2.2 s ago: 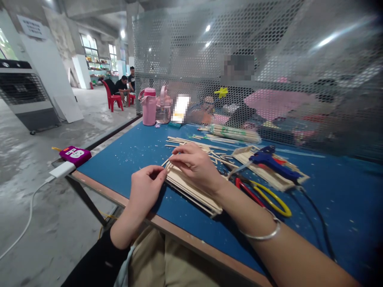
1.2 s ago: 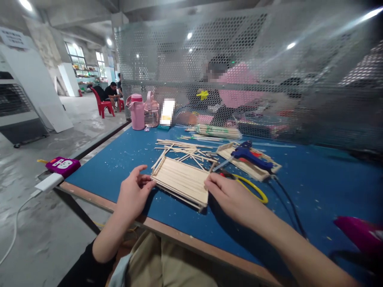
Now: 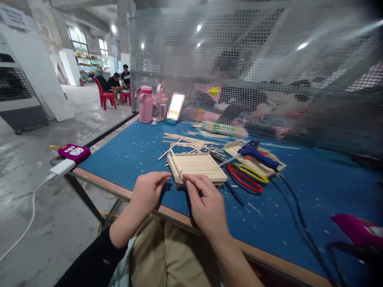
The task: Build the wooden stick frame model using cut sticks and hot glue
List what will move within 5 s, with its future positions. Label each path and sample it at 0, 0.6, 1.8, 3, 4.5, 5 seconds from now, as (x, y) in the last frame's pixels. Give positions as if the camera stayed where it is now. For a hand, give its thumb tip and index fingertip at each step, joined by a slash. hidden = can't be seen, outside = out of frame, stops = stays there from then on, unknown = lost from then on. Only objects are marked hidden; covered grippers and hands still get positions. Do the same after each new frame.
left hand: (166, 177)/(173, 176) (169, 178)/(171, 174) (177, 176)/(179, 177) (174, 181)/(177, 179) (159, 140)/(161, 142) (163, 143)/(163, 135)
right hand: (188, 180)/(180, 176) (187, 182)/(178, 175) (186, 182)/(177, 175) (187, 182)/(178, 175) (190, 181)/(189, 173) (190, 181)/(190, 174)

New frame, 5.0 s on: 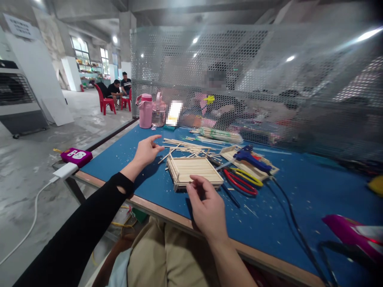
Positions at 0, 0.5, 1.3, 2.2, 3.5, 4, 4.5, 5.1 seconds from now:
wooden stick frame model: (194, 171) (191, 173) (191, 174) (188, 175) (185, 168) (184, 166) (187, 166) (191, 166)
left hand: (162, 148)/(162, 140) (169, 153)/(173, 140) (170, 154)/(172, 141) (171, 155)/(173, 142) (166, 176)/(167, 166) (168, 181)/(168, 174) (183, 178)/(191, 172) (197, 177)/(198, 178)
right hand: (189, 184)/(189, 177) (180, 151)/(180, 159) (172, 154)/(175, 166) (168, 154)/(174, 162) (205, 173)/(202, 175) (223, 173)/(213, 170) (204, 185)/(203, 182) (211, 184)/(204, 180)

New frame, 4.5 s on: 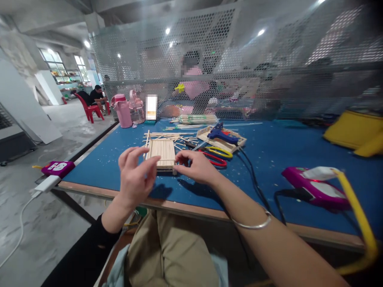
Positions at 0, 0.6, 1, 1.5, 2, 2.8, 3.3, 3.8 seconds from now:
left hand: (152, 164)/(157, 157) (168, 161)/(170, 162) (167, 161)/(170, 162) (127, 156)/(126, 149) (147, 163)/(147, 159) stops
right hand: (176, 167)/(176, 165) (182, 165)/(176, 163) (183, 165)/(176, 162) (180, 154)/(177, 154) (150, 161)/(153, 160) (151, 160)/(153, 162) (156, 159)/(153, 147) (183, 157)/(178, 155)

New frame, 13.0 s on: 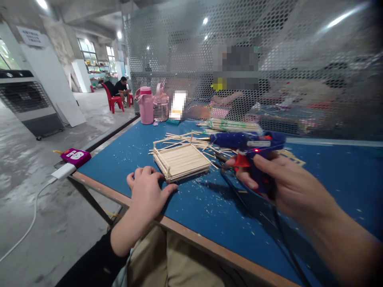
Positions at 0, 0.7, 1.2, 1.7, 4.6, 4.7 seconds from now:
wooden stick frame model: (182, 161) (180, 159) (179, 159) hidden (197, 184) (196, 184)
blue hot glue gun: (250, 148) (250, 149) (253, 147) (246, 155) hidden (194, 136)
left hand: (174, 185)/(164, 182) (169, 170)/(142, 149) (167, 169)/(144, 150) unknown
right hand: (250, 153)/(239, 158) (250, 156)/(240, 159) (253, 154)/(247, 159) (249, 163)/(239, 171) unknown

